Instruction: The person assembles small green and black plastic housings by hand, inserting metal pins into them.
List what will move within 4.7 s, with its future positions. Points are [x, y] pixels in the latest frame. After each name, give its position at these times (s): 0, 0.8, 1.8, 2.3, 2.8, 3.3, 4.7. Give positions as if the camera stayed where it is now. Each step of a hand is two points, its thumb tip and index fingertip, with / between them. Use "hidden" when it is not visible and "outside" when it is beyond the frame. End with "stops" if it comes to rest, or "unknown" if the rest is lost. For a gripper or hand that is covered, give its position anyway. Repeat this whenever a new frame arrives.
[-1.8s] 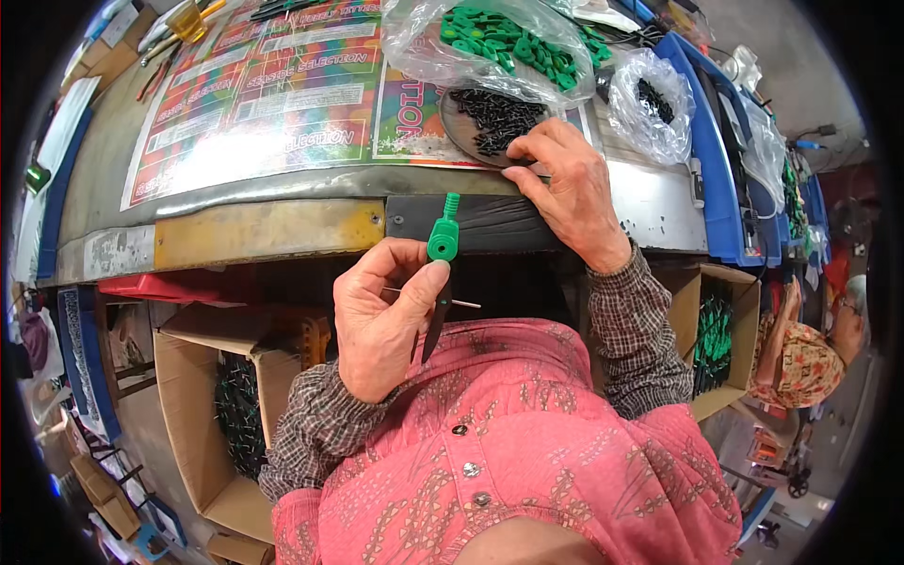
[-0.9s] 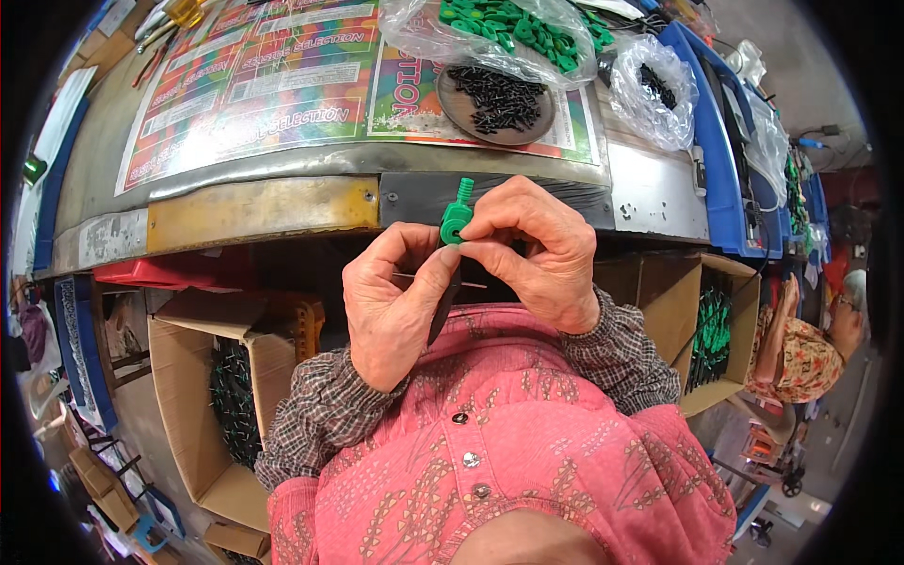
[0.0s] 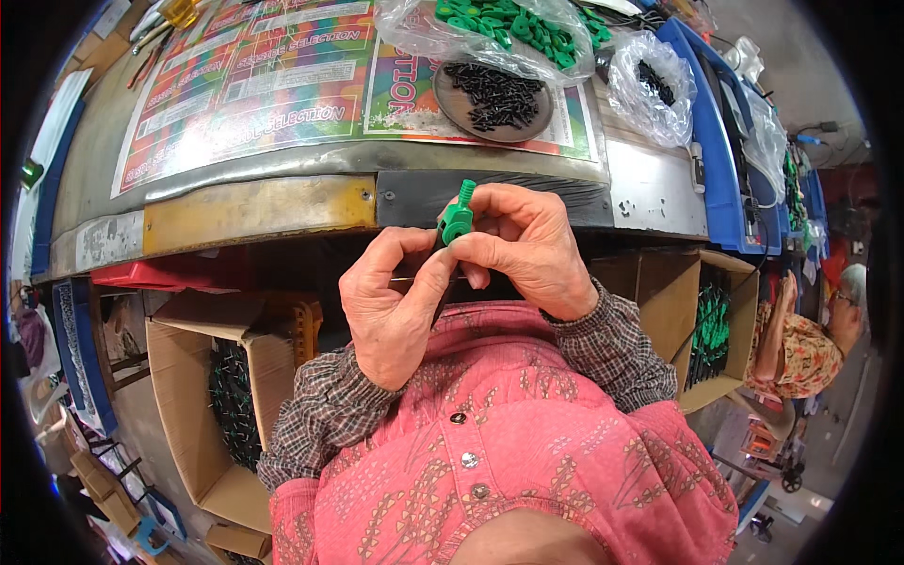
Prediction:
black compass with green head: [453, 234] [447, 227] [255, 20] outside outside hidden hidden
left hand: [449, 252]/[444, 247] [444, 255]/[437, 248] [251, 53]/[254, 31] [280, 5]/outside [262, 21]/outside [165, 294]/[162, 280] [236, 424]/[229, 424]
right hand: [458, 246]/[449, 217] [445, 239]/[446, 226] [428, 203]/[424, 186] [432, 214]/[428, 192] [441, 214]/[432, 197] [479, 165]/[468, 151] [465, 155]/[460, 143]

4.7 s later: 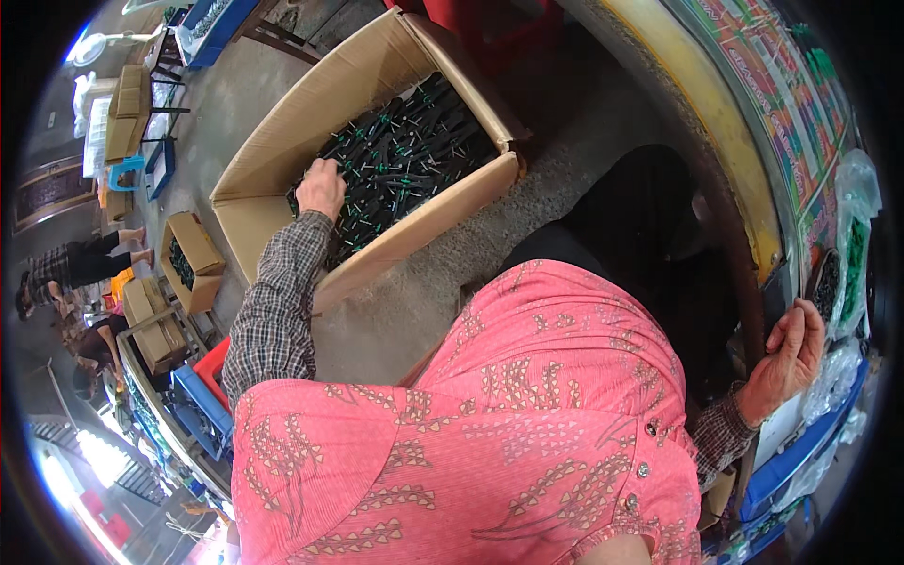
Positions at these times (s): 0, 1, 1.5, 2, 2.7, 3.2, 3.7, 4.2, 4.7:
black compass legs with metal rod: hidden [690, 279] [732, 334] [733, 337] [736, 330] [747, 359] [754, 374] stops
left hand: [338, 176]/[332, 169] [706, 252]/[704, 238] [751, 322]/[756, 302] [746, 320]/[754, 305] [754, 309]/[759, 303] [766, 347]/[765, 329] [771, 369]/[766, 354] [768, 367]/[761, 345] [767, 369]/[760, 345]
right hand: [798, 310]/[800, 298] [721, 324]/[732, 306] [727, 346]/[727, 324] [729, 352]/[737, 330] [727, 346]/[742, 325] [754, 387]/[771, 374] [832, 405]/[833, 401] [830, 371]/[833, 366] [829, 370]/[831, 366]

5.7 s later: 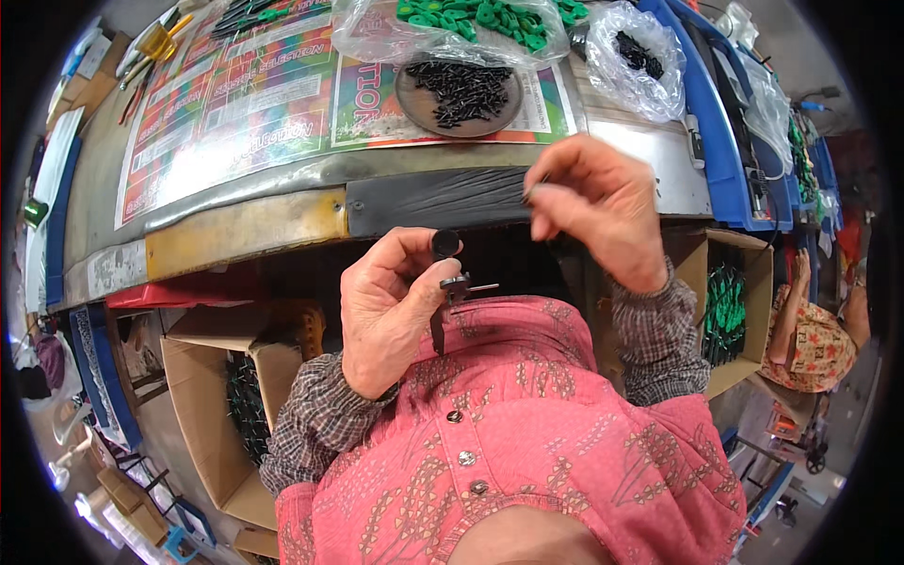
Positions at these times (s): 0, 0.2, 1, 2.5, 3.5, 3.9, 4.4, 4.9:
black compass legs with metal rod: [446, 290] [447, 298] [450, 284] [428, 290] [428, 290] [426, 297] [426, 291] [420, 269]
small black disc with stem: [530, 196] [477, 245] [442, 257] [422, 237] [423, 236] [427, 245] [427, 249] [425, 238]
left hand: [454, 268]/[449, 246] [455, 281]/[449, 258] [444, 282]/[446, 264] [415, 260]/[425, 245] [419, 262]/[424, 243] [424, 271]/[428, 259] [427, 269]/[425, 267] [419, 270]/[419, 264]
right hand: [536, 193]/[535, 177] [481, 240]/[478, 228] [446, 250]/[450, 241] [436, 277]/[441, 265] [434, 273]/[434, 270] [438, 241]/[428, 229] [435, 254]/[432, 246] [441, 218]/[437, 211]

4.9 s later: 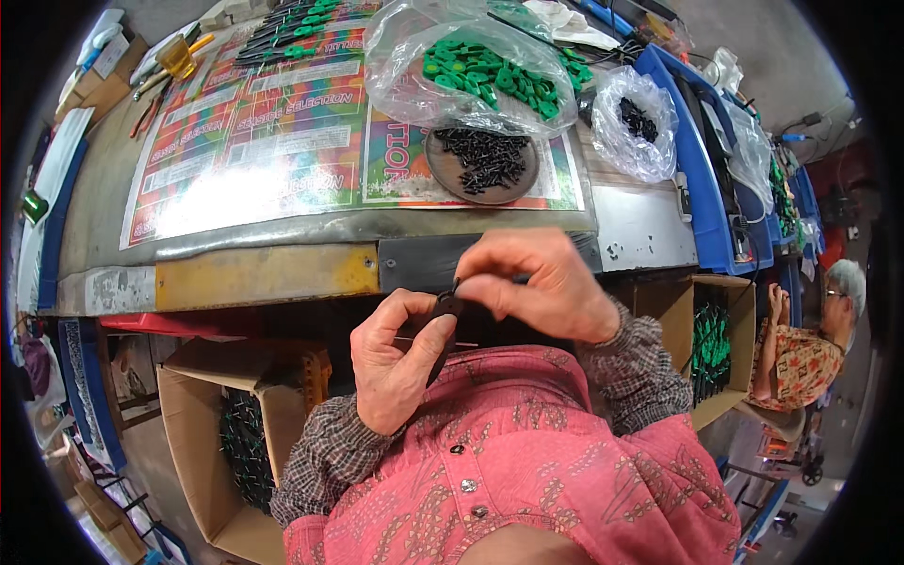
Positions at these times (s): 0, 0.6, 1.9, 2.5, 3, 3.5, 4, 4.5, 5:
black compass legs with metal rod: [446, 322] [435, 327] [458, 338] [465, 339] [456, 335] [453, 338] [462, 343] [467, 362] [463, 360]
green plastic compass head: hidden hidden [489, 291] [495, 302] [486, 312] [482, 319] [486, 317] [477, 317] [475, 311]
left hand: [447, 322]/[445, 317] [439, 324]/[437, 314] [458, 339]/[458, 331] [470, 345]/[465, 332] [465, 339]/[462, 327] [460, 341]/[456, 328] [471, 343]/[466, 334] [473, 339]/[471, 342] [471, 335]/[470, 335]
right hand: [472, 277]/[467, 270] [506, 94]/[492, 95] [503, 277]/[495, 265] [508, 283]/[498, 279] [497, 298]/[491, 291] [491, 310]/[485, 297] [485, 301]/[476, 296] stops

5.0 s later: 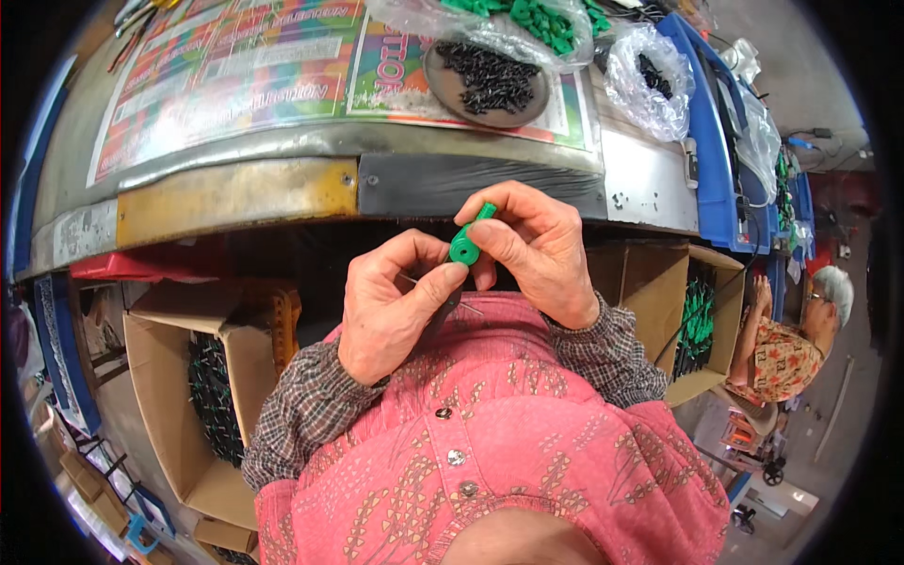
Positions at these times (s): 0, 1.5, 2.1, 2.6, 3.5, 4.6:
black compass legs with metal rod: [449, 299] [396, 251] [417, 275] [403, 232] [416, 234] [414, 232]
green plastic compass head: [468, 243] [398, 158] [428, 189] [425, 190] [437, 198] [434, 198]
small black screw: hidden [491, 160] [441, 211] [432, 209] stops
left hand: [461, 271]/[459, 271] [394, 199]/[392, 191] [425, 228]/[419, 220] [416, 233]/[402, 215] [427, 237]/[411, 222] [422, 234]/[411, 223]
right hand: [474, 228]/[465, 220] [502, 165]/[511, 150] [439, 222]/[462, 200] [439, 223]/[458, 202] [448, 221]/[429, 189] [439, 221]/[424, 198]

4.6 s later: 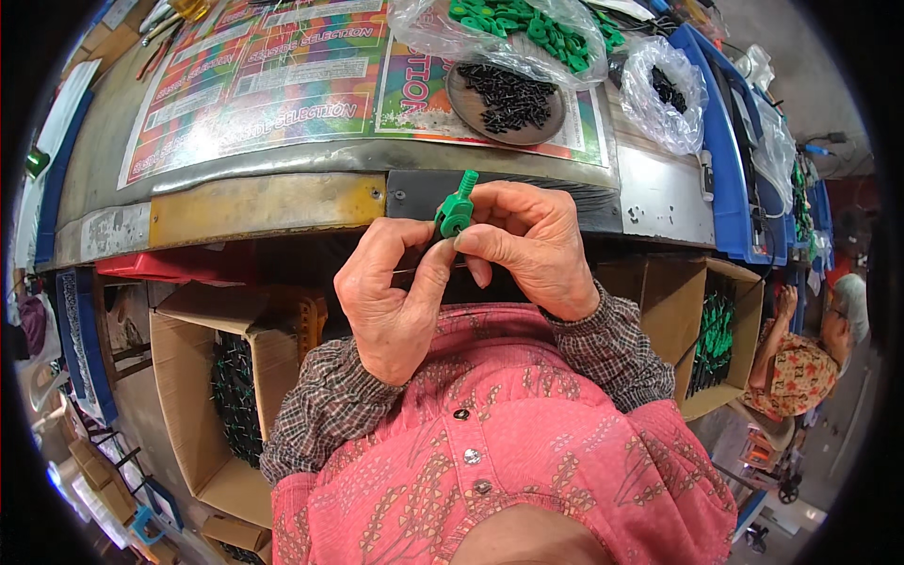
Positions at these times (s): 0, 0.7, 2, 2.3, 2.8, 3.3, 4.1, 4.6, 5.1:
black compass legs with metal rod: [438, 243] [439, 258] [463, 303] [443, 292] [438, 290] [441, 293] [450, 298] [446, 267] [439, 253]
green plastic compass head: [456, 212] [451, 206] [481, 242] [455, 230] [450, 227] [450, 225] [461, 225] [459, 223] [452, 219]
small black screw: hidden hidden hidden hidden hidden [515, 141] [462, 240] [462, 239] hidden
left hand: [445, 245]/[435, 235] [443, 242]/[433, 236] [470, 270]/[467, 268] [449, 263]/[445, 258] [443, 259]/[439, 255] [444, 255]/[441, 252] [457, 259]/[452, 257] [454, 259]/[446, 251] [443, 249]/[437, 246]
right hand: [460, 233]/[447, 212] [475, 220]/[482, 169] [484, 221]/[476, 216] [540, 155]/[546, 130] [523, 153]/[529, 127] [527, 147]/[534, 136] [473, 258]/[476, 235] [469, 253]/[473, 235] [460, 246]/[467, 234]

